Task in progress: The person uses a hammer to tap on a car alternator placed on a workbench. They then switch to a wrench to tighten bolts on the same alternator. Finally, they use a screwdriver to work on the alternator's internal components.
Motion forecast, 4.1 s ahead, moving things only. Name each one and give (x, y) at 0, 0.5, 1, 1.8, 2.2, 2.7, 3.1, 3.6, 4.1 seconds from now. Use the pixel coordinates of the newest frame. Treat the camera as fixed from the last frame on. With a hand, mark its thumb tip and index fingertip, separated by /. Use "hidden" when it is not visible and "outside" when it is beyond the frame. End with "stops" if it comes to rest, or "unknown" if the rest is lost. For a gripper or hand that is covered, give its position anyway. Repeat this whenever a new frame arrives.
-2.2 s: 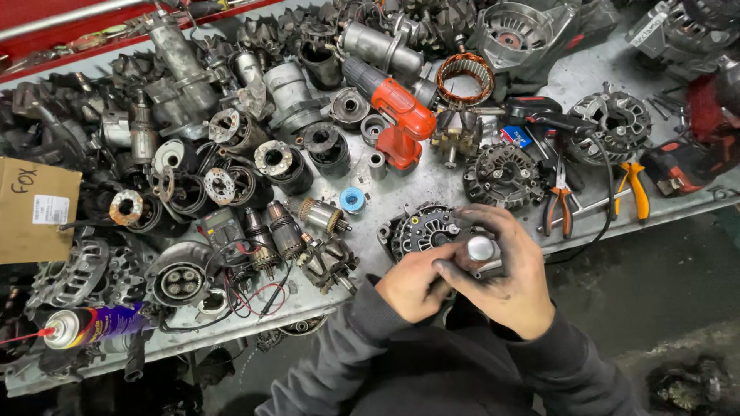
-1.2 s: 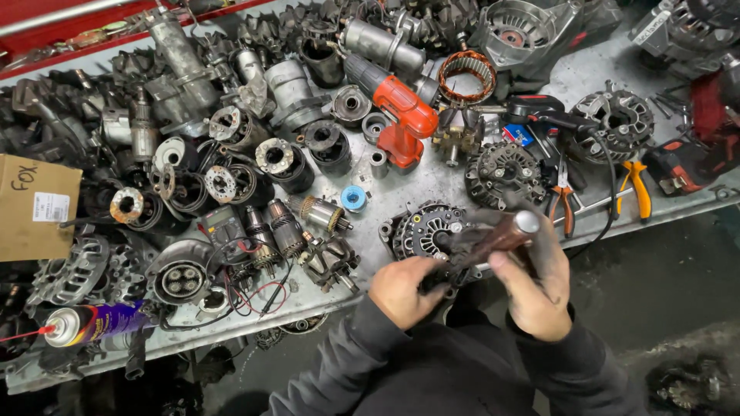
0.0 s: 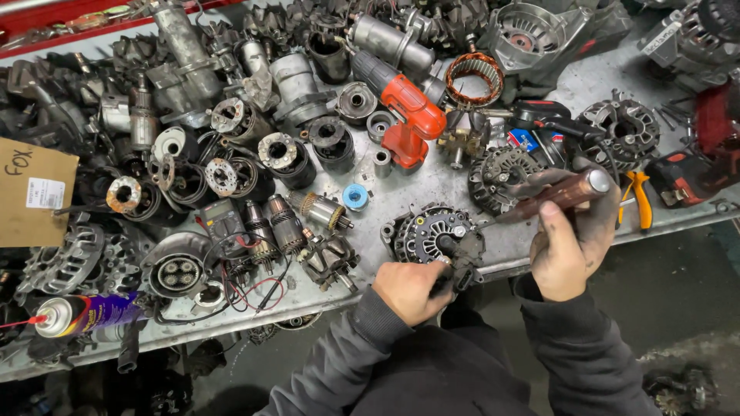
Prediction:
screwdriver with red-brown handle and metal cap: (548, 201) (546, 195) (525, 197) (528, 216) (510, 225) (500, 192) (481, 207) (528, 186) (533, 205)
alternator with black rectifier and regulator: (437, 244) (440, 246) (440, 246) (445, 235) (444, 242) (451, 254) (449, 253) (458, 259) (458, 262)
left hand: (451, 292)/(443, 271) (390, 210)/(381, 199) (406, 187)/(393, 176) (464, 290)/(459, 212) (460, 298)/(460, 217) (494, 232)/(499, 208) (497, 229)/(497, 205) (485, 227)/(498, 198) (500, 232)/(498, 201)
right hand: (546, 203)/(579, 170) (525, 198)/(575, 173) (537, 183)/(534, 176) (543, 191)/(521, 221) (494, 224)/(500, 233) (550, 224)/(499, 190) (499, 199)/(505, 150) (523, 195)/(540, 141) (486, 202)/(530, 139)

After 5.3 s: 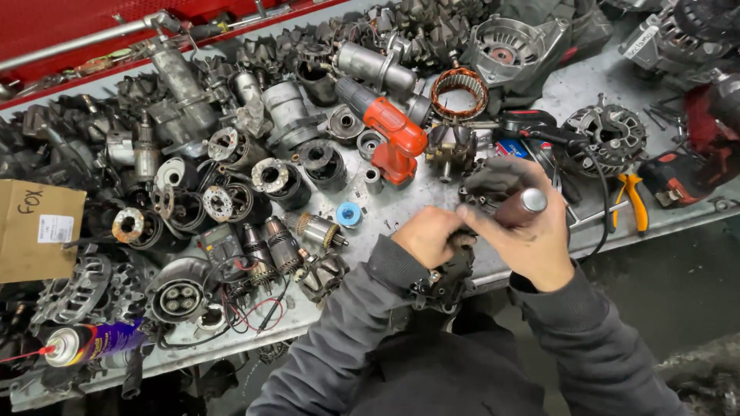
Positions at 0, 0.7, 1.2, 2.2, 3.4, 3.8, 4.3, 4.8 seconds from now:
screwdriver with red-brown handle and metal cap: (515, 210) (513, 195) (510, 196) (524, 228) (475, 219) (467, 226) (466, 225) (462, 230)
left hand: (468, 247)/(474, 227) (489, 245)/(485, 209) (467, 249)/(463, 220) (453, 249)/(455, 228) (472, 253)/(470, 235) (469, 253)/(464, 233) stops
right hand: (464, 211)/(487, 170) (530, 207)/(500, 171) (482, 196)/(497, 181) (558, 218)/(515, 243) (523, 242)/(463, 217) (509, 233)/(452, 208) (505, 231)/(489, 208) (520, 240)/(498, 224)

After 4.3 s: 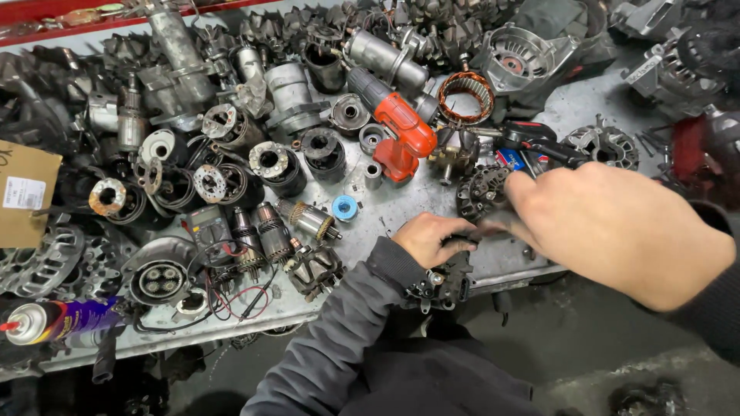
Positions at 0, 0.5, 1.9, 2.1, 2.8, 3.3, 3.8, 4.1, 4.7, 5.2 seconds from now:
screwdriver with red-brown handle and metal cap: (491, 226) (483, 231) (490, 233) (485, 240) (485, 238) (491, 225) (508, 202) (524, 192) (530, 202) (507, 191)
alternator with black rectifier and regulator: (437, 274) (436, 275) (440, 276) (439, 280) (443, 276) (443, 278) (453, 273) (454, 265) (457, 261) (451, 261)
left hand: (473, 250)/(473, 233) (474, 250)/(477, 232) (466, 261)/(463, 230) (470, 259)/(473, 239) (464, 253)/(467, 236) (453, 249)/(464, 228) (449, 243)/(465, 223) (458, 235)/(466, 214) (463, 232)/(469, 215) (451, 227)/(464, 209)
right hand: (533, 237)/(516, 212) (543, 247)/(520, 228) (547, 266)/(506, 231) (548, 281)/(493, 248) (513, 266)/(495, 227) (465, 234)/(470, 205) (467, 212)/(471, 172) (520, 184)/(514, 164) (513, 222)/(491, 198) (473, 201)/(492, 126)

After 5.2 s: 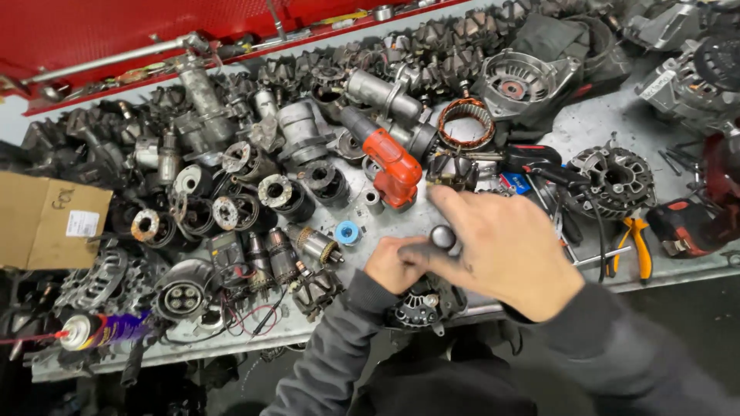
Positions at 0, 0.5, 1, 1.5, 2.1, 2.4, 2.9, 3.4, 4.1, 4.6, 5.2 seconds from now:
screwdriver with red-brown handle and metal cap: (441, 243) (424, 243) (422, 253) (405, 262) (426, 256) (409, 257) (423, 259) (408, 251) (429, 260) (411, 261) (425, 263)
alternator with black rectifier and regulator: (425, 298) (425, 302) (414, 304) stops
left hand: (427, 264)/(438, 246) (433, 263)/(436, 250) (434, 271)/(437, 252) stops
right hand: (409, 252)/(426, 181) (438, 243)/(460, 216) (471, 262)/(471, 244) (452, 272)/(427, 250) (446, 269)/(482, 233) (446, 269)/(427, 249) (432, 262)/(451, 230) (405, 254)/(422, 188) (471, 273)/(480, 249) (462, 282)/(422, 251) (425, 315)/(415, 230)

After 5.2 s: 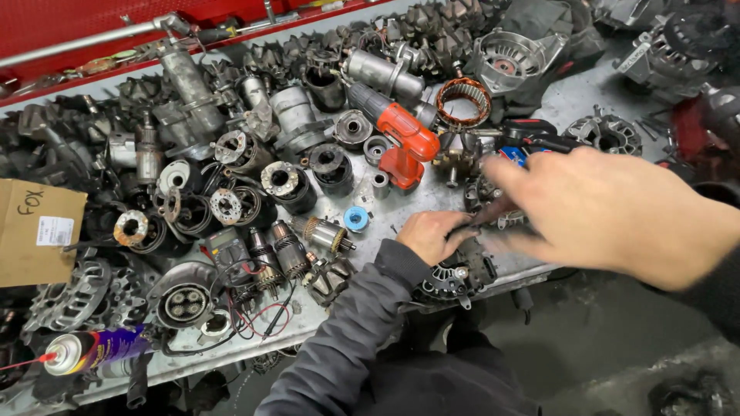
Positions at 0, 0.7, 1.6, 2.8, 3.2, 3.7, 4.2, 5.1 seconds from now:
screwdriver with red-brown handle and metal cap: (491, 213) (493, 212) (495, 181) (488, 184) (534, 191) (566, 184) (601, 219) (553, 183)
alternator with black rectifier and regulator: (451, 273) (455, 270) (457, 266) (447, 267) (447, 268) (440, 263) (440, 267) (452, 241)
left hand: (473, 236)/(468, 220) (478, 232)/(466, 216) (465, 224)/(460, 210) (458, 232)/(450, 214) (460, 235)/(453, 220) (456, 228)/(447, 218) (456, 236)/(459, 225) (483, 208)/(488, 201)
right hand: (500, 263)/(473, 183) (509, 225)/(482, 194) (459, 205)/(463, 163) (500, 185)/(480, 173) (561, 196)/(512, 216) (611, 166)/(562, 195) (700, 214)/(631, 225) (604, 171)/(554, 190)

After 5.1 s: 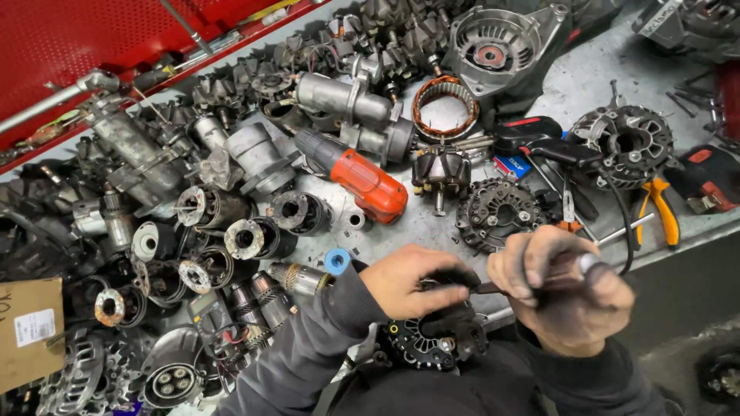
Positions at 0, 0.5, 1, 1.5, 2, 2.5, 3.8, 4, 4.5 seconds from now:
screwdriver with red-brown handle and metal cap: (543, 278) (523, 278) (509, 276) (522, 274) (502, 281) (562, 259) (595, 304) (614, 318) (608, 350)
left hand: (463, 295)/(471, 277) (456, 301)/(459, 281) (452, 306)/(456, 282) (459, 303)/(475, 282) (454, 309)/(464, 276) (452, 312)/(451, 295) (441, 302)/(445, 285) (442, 293)/(443, 278) (427, 297)/(429, 277)
right hand: (609, 272)/(546, 284) (565, 275)/(515, 291) (550, 268)/(505, 287) (570, 267)/(517, 284) (452, 294)/(464, 264) (547, 257)/(540, 251) (602, 279)/(605, 273) (622, 298)/(616, 298) (595, 336)/(596, 331)

